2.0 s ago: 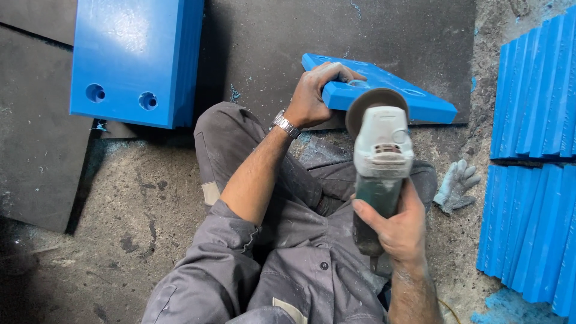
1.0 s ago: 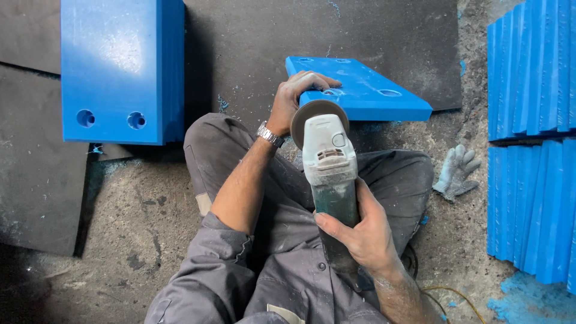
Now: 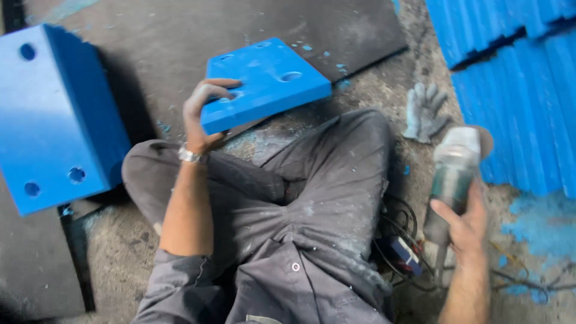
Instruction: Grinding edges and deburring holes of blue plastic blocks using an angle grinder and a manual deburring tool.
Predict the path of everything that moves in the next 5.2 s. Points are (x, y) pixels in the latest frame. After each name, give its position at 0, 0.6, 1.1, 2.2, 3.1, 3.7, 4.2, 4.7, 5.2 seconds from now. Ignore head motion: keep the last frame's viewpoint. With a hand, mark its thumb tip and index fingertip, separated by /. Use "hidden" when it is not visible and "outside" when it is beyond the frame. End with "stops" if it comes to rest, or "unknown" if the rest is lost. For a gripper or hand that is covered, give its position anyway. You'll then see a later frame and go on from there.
angle grinder: (455, 180) (446, 172) (446, 173) (446, 188) stops
blue plastic block with four holes: (261, 83) (259, 85) (269, 87) (282, 97) (259, 102) (259, 102) (259, 102) hidden hidden
blue plastic block with four holes: (40, 121) (40, 121) (40, 121) (40, 121) (81, 145) (177, 124) (289, 77) (280, 88) (272, 98)
left hand: (234, 115)/(229, 98) (231, 106)/(215, 102) (239, 108)/(225, 104) (263, 114)/(248, 98) (116, 194)/(115, 210) (142, 201)/(118, 187) (239, 111)/(231, 105) (269, 127)/(259, 103) (282, 142)/(291, 94)
right hand: (435, 204)/(461, 174) (427, 200)/(453, 175) (423, 198)/(442, 177) (362, 79)/(352, 67) (178, 153)/(188, 150) (295, 71)/(267, 71) (365, 84)/(364, 81) (441, 139)/(449, 133) (421, 194)/(425, 180)

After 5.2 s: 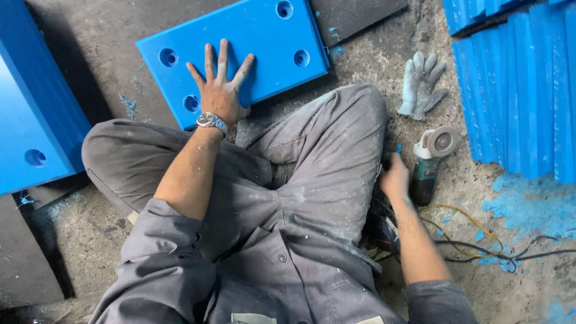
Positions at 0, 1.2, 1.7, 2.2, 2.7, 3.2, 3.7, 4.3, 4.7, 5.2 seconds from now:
blue plastic block with four holes: (234, 59) (218, 59) (220, 60) (220, 65) (215, 68) (215, 68) (217, 68) (222, 57) (223, 59) (220, 51)
manual deburring tool: hidden (310, 56) (314, 44) (319, 33) (284, 6) (292, 35) (300, 7) (172, 46) (175, 45) (173, 39)
left hand: (245, 110)/(253, 54) (256, 114)/(242, 51) (258, 114)/(245, 52) (262, 111)/(244, 50) (259, 118)/(245, 53) (260, 115)/(246, 52) (261, 115)/(247, 53) (267, 108)/(255, 53) (268, 105)/(258, 53) (271, 83)/(254, 45)
right hand: (386, 168)/(392, 154) (308, 62)/(318, 59) (297, 78)/(303, 71) (315, 39)/(324, 28) (285, 9)/outside (289, 39)/(303, 36) (295, 11)/outside (175, 53)/(174, 42) (172, 50)/(183, 42) (170, 70)/(172, 63)

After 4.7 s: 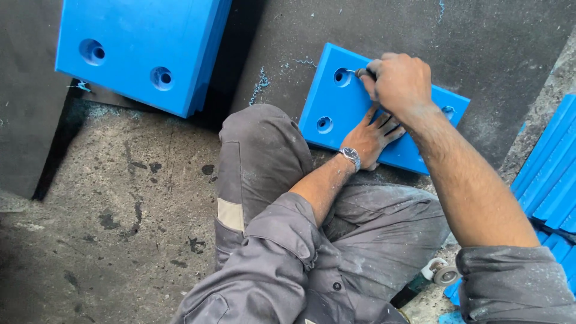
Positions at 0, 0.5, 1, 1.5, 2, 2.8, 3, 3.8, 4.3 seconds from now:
blue plastic block with four holes: (383, 108) (390, 102) (389, 102) (396, 95) (397, 97) (411, 80) (398, 104) (404, 110) (338, 52)
manual deburring tool: (366, 73) (374, 71) (382, 69) (345, 111) (357, 130) (383, 100) (451, 101) (480, 158) (445, 106)
left hand: (374, 160)/(408, 123) (396, 150)/(415, 119) (382, 151)/(418, 120) (374, 149)/(384, 133) (402, 148)/(418, 122) (389, 142)/(413, 118) (389, 148)/(405, 117) (348, 78)/(317, 82) (260, 65)/(213, 54)
right hand: (361, 76)/(372, 75) (341, 85)/(345, 79) (375, 75)/(392, 67) (346, 122)/(352, 111) (351, 136)/(360, 133) (383, 96)/(398, 100) (445, 110)/(451, 119) (460, 146)/(461, 162) (428, 96)/(431, 102)

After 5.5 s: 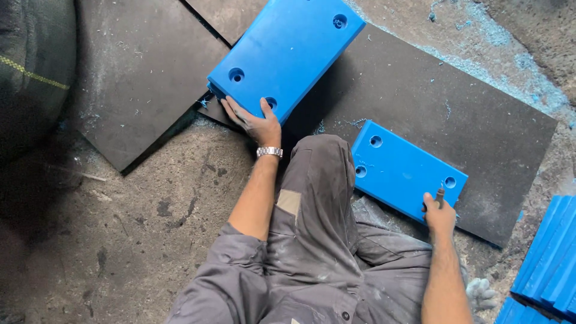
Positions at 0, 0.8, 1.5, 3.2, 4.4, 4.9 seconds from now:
blue plastic block with four holes: (407, 173) (407, 173) (410, 161) (504, 166) (455, 159) (441, 148)
blue plastic block with four holes: (286, 50) (278, 53) (283, 42) (277, 63) stops
manual deburring tool: (440, 196) (441, 209) (452, 207) outside (394, 165) (394, 171)
left hand: (262, 98)/(224, 96) (225, 79)/(209, 65) (228, 70)/(215, 53) (373, 132)/(370, 137) (381, 186)/(364, 144) (383, 183)/(364, 143)
right hand: (426, 194)/(425, 204) (423, 208)/(449, 214) (436, 199)/(439, 208) (554, 208)/(557, 224) (391, 170)/(396, 168) (392, 173)/(399, 178)

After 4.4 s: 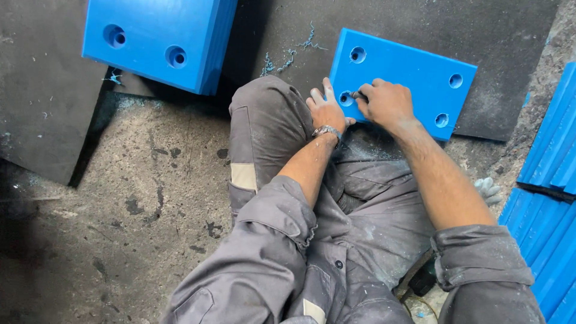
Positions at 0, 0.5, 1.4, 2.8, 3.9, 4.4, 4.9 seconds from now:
blue plastic block with four holes: (402, 84) (399, 82) (400, 83) (392, 100) (383, 102) (374, 109) (372, 111)
manual deburring tool: (360, 95) (362, 100) (360, 93) (359, 83) (426, 110) (430, 136) (428, 155)
left hand: (353, 121)/(322, 79) (355, 117)/(321, 77) (357, 121)/(323, 79) (361, 131)/(332, 78) (362, 143)/(363, 96) (358, 151)/(385, 109) (358, 152)/(385, 112)
right hand: (357, 102)/(363, 96) (360, 104)/(370, 106) (360, 94)/(369, 88) (354, 85)/(362, 85) (426, 113)/(433, 107) (428, 139)/(436, 132) (423, 158)/(431, 158)

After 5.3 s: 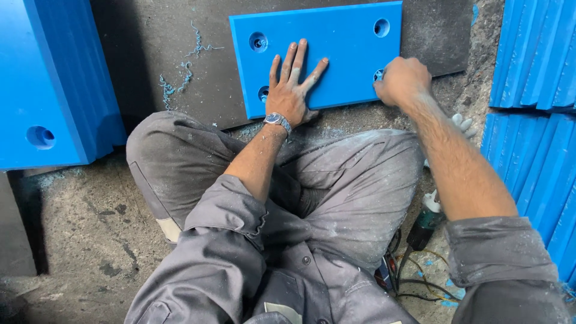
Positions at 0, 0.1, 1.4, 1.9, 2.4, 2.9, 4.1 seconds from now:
blue plastic block with four holes: (318, 59) (318, 59) (321, 62) (319, 61) (319, 58) (318, 59) (372, 89)
manual deburring tool: hidden hidden (402, 40) (399, 38) (397, 36) (404, 77) (553, 159)
left hand: (320, 116)/(329, 59) (319, 116)/(328, 60) (320, 121)/(329, 64) (320, 120)/(329, 62) (319, 117)/(327, 60) (315, 90)/(300, 53) (234, 54)/(245, 14)
right hand: (375, 84)/(388, 83) (377, 72)/(388, 67) (399, 43)/(410, 37) (377, 26)/(393, 14) (402, 29)/(419, 23) (385, 76)/(397, 83) (525, 142)/(542, 137)

